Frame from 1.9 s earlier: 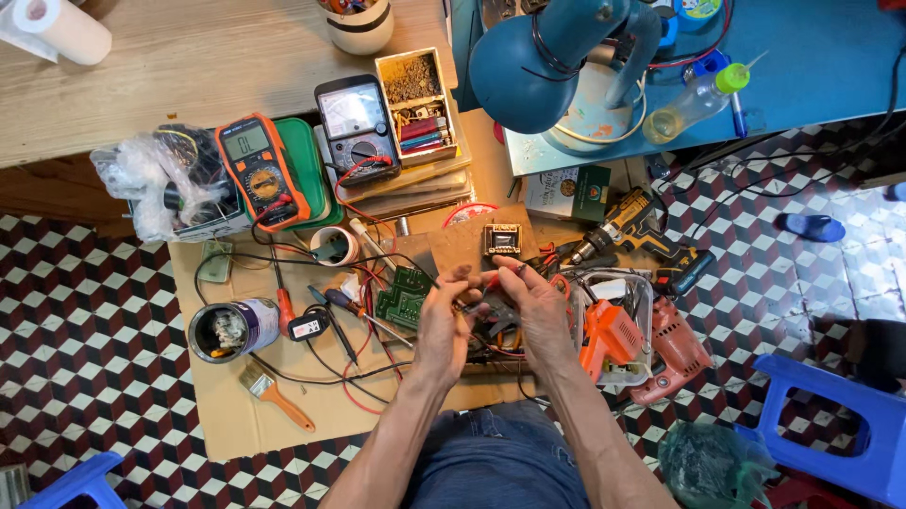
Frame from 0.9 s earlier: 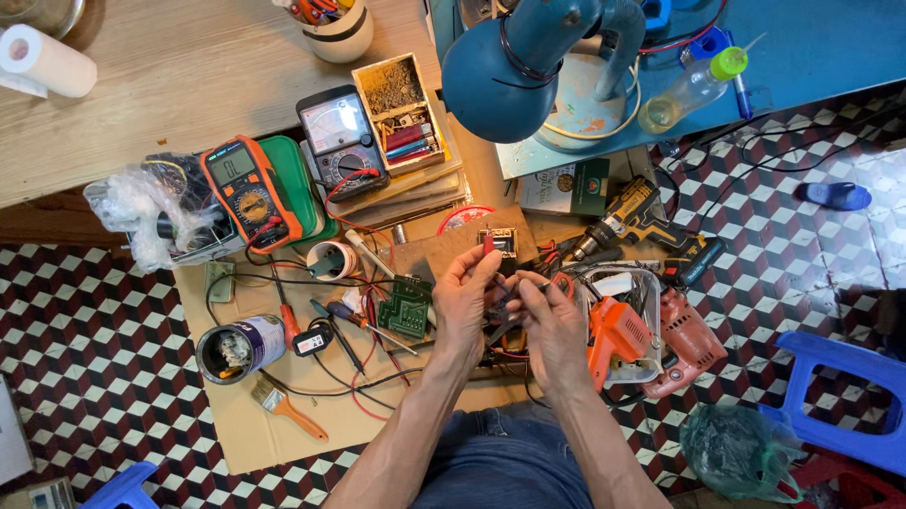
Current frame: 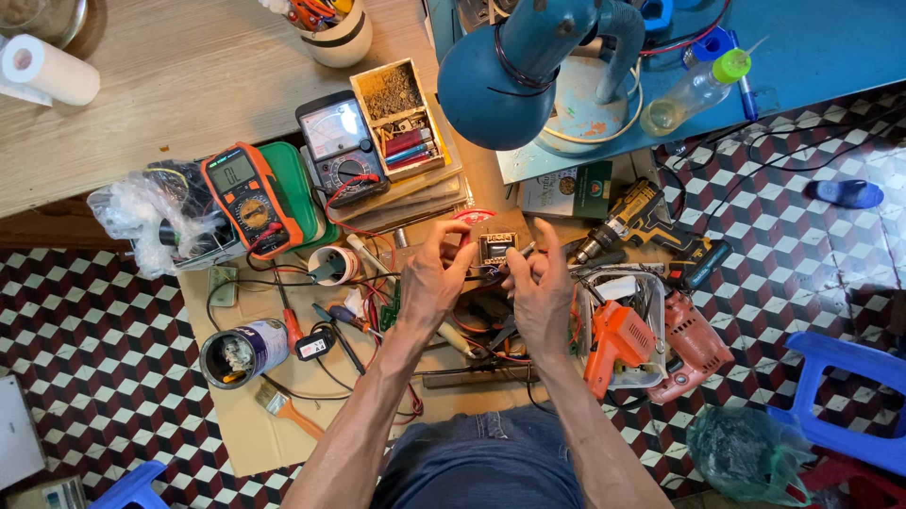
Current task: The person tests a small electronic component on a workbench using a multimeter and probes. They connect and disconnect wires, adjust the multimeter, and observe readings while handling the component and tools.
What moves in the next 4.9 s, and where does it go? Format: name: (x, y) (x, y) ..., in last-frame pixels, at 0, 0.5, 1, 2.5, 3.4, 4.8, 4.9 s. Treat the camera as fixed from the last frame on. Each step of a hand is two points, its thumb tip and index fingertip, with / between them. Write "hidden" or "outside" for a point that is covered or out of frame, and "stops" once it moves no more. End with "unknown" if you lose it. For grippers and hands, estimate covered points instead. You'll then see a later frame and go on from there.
red alligator clip: (464, 243) (461, 247) (479, 210) (483, 207) (475, 211) stops
metal alligator clip: (507, 263) (506, 239) (502, 204) (502, 202) (508, 189) (509, 207) (508, 206)
black power cord with plug: (297, 394) (267, 387) (280, 382) (297, 355) (296, 366) (297, 378) (298, 378)
left hand: (472, 244)/(464, 230) (462, 250)/(469, 235) (478, 216)/(482, 213) (479, 210)/(482, 213) (483, 223)/(475, 208) (486, 224)/(490, 221) (486, 223)/(483, 225)
right hand: (512, 259)/(535, 228) (508, 248)/(516, 227) (508, 210)/(510, 201) (506, 206)/(505, 211) (486, 207)/(482, 217) (510, 217)/(502, 204) (512, 218)/(508, 205)

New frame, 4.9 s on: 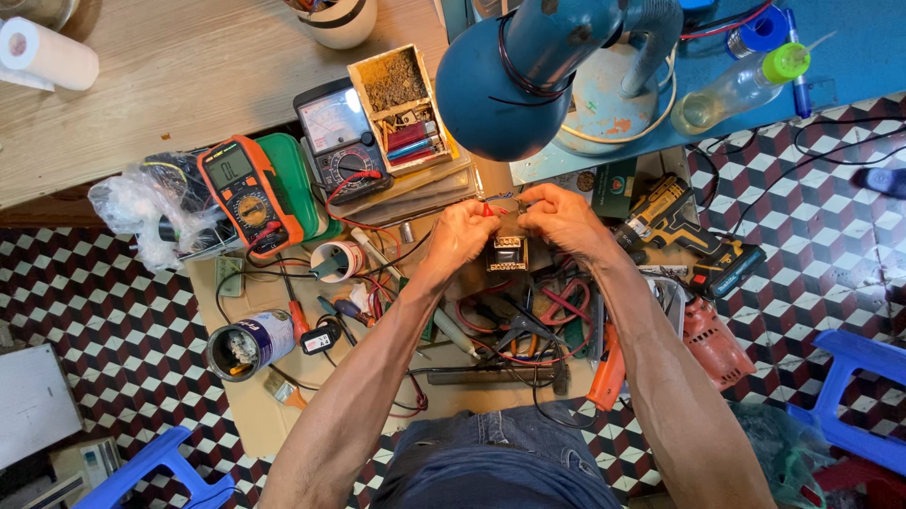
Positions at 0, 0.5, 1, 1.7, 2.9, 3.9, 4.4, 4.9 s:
left hand: (496, 222)/(493, 223) (492, 221)/(495, 227) (491, 219)/(500, 223) (495, 221)/(497, 227) (504, 223)/(510, 214) (494, 226)/(498, 213) stops

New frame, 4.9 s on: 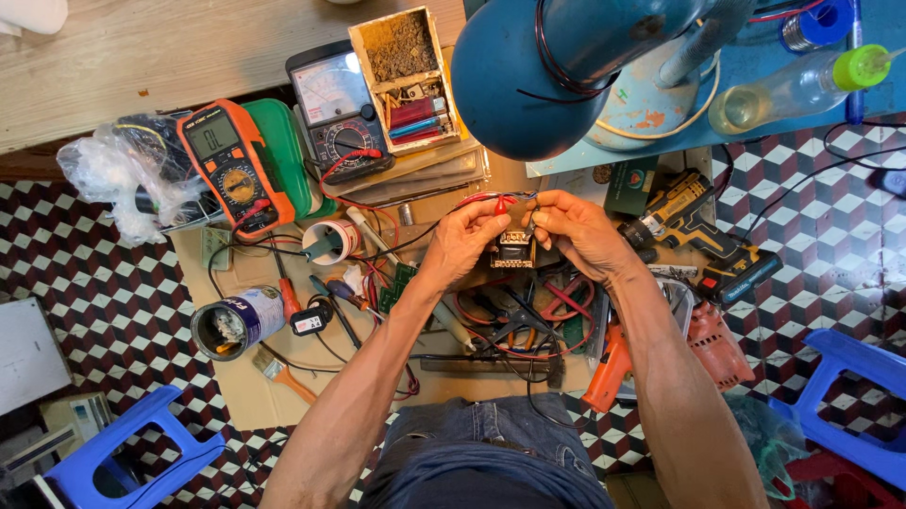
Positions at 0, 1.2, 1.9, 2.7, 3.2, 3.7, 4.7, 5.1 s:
red alligator clip: (500, 206) (497, 204) (493, 200) (523, 194) stops
metal alligator clip: (531, 209) (529, 206) (527, 205) (557, 194) stops
black power cord with plug: (294, 366) (293, 364) (292, 368) (309, 361) (252, 406) (104, 500) outside outside
left hand: (505, 221)/(505, 206) (499, 218)/(500, 206) (495, 214)/(496, 204) (321, 368)/(330, 373) (244, 410)/(259, 399) outside outside outside
right hand: (540, 214)/(527, 204) (537, 213)/(524, 200) (536, 209)/(524, 196) (544, 314)/(543, 294) (469, 381)/(469, 367) (266, 504)/(271, 448) unknown

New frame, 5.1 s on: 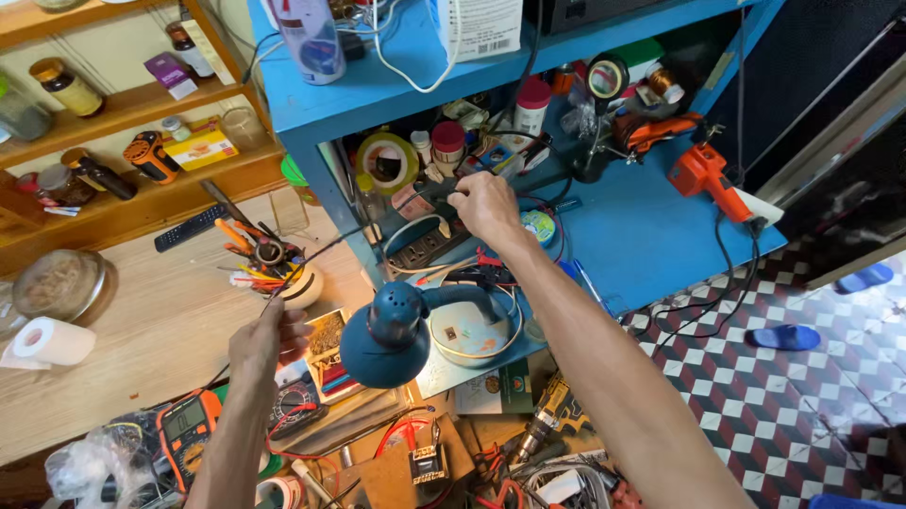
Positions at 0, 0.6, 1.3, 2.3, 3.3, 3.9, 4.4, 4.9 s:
black power cord with plug: (304, 263) (241, 263) (219, 283) (220, 279) (238, 281) (226, 294) (223, 290) (168, 347)
blue desk lamp: (386, 336) (386, 336) (403, 320) (392, 320) (409, 309) (398, 322) (378, 298) (336, 324)
left hand: (276, 302)/(300, 317) (292, 332)/(300, 333) (415, 335)/(370, 273) (404, 337)/(377, 284) (420, 333)/(392, 268) (388, 349)/(372, 281) (355, 342)/(308, 291) outside/(330, 495)
right hand: (452, 197)/(459, 194) (424, 223)/(421, 220) (411, 228)/(420, 226) (413, 228)/(419, 226) (420, 231)/(428, 226) (415, 233)/(421, 225) (420, 222)/(417, 215) (492, 311)/(481, 300)

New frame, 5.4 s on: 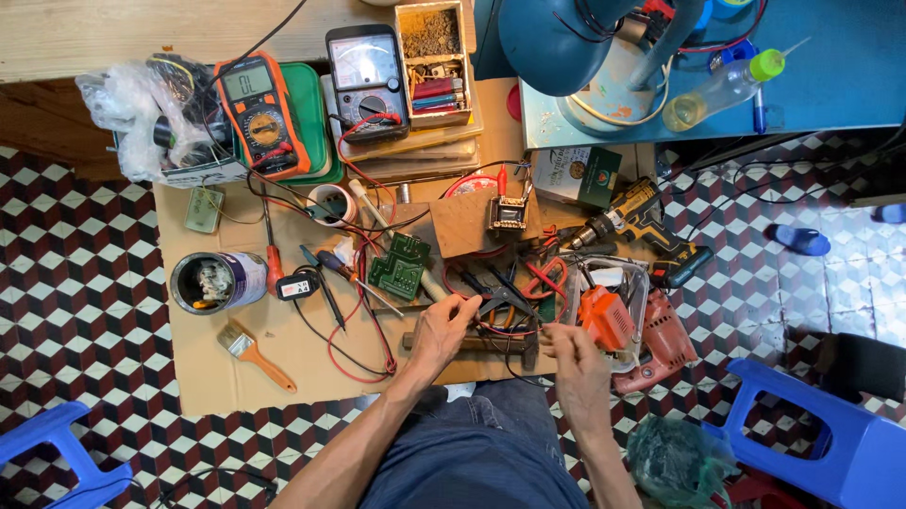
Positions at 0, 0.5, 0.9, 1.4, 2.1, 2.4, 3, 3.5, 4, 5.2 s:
black power cord with plug: (276, 28) (276, 28) (276, 28) (276, 28) (276, 28) (276, 28) (276, 28) (276, 28) (281, 40) (297, 32)
orange digital multimeter: (260, 117) (260, 117) (260, 117) (260, 117) (273, 128) (288, 137) (293, 134) (277, 132) stops
left hand: (475, 299)/(468, 313) (480, 267)/(475, 271) (408, 305)/(410, 319) (289, 236)/(288, 236) (241, 186)/(231, 182) (277, 180)/(266, 182) (274, 183)/(272, 185) (268, 197)/(254, 169) (267, 160)/(256, 149) (260, 145)/(259, 137)
right hand: (559, 331)/(548, 328) (542, 310)/(534, 314) (512, 301)/(509, 298) (473, 319)/(473, 315) (272, 151)/(280, 140) (269, 152)/(277, 138) (283, 142)/(305, 145) (293, 171)/(301, 161) (285, 181)/(291, 170) (298, 165)/(312, 175)

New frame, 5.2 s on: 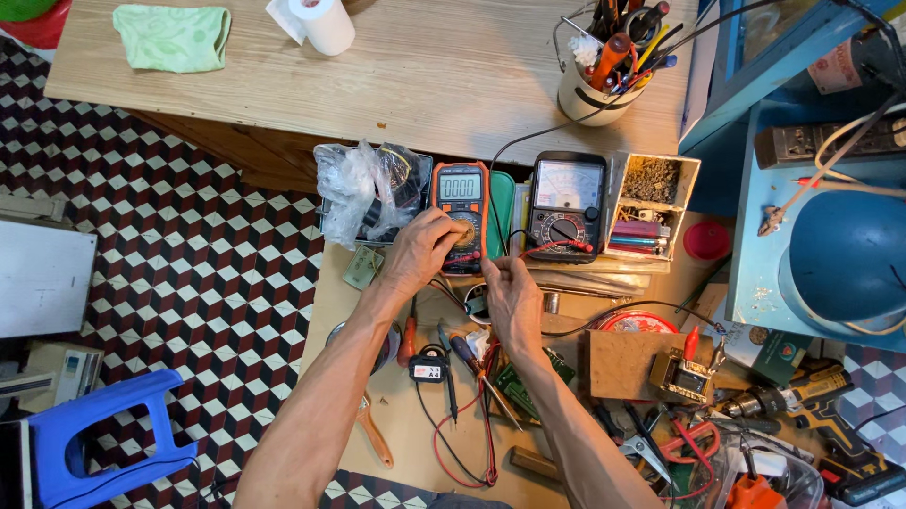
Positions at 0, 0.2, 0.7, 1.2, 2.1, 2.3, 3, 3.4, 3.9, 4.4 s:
left hand: (459, 235)/(460, 228) (459, 235)/(462, 226) (459, 236)/(465, 227) (460, 237)/(466, 227) (428, 308)/(418, 292) (433, 293)/(420, 277) (448, 256)/(441, 237) (468, 240)/(460, 230) (456, 231)/(445, 223) (416, 289)/(411, 265)
right hand: (487, 263)/(492, 271) (486, 263)/(487, 266) (485, 263)/(486, 262) (486, 263)/(488, 262) (525, 367)/(517, 362) (525, 403)/(518, 399) (540, 422)/(532, 417) (535, 420)/(528, 415) (531, 421)/(526, 415) (529, 427)/(523, 421)

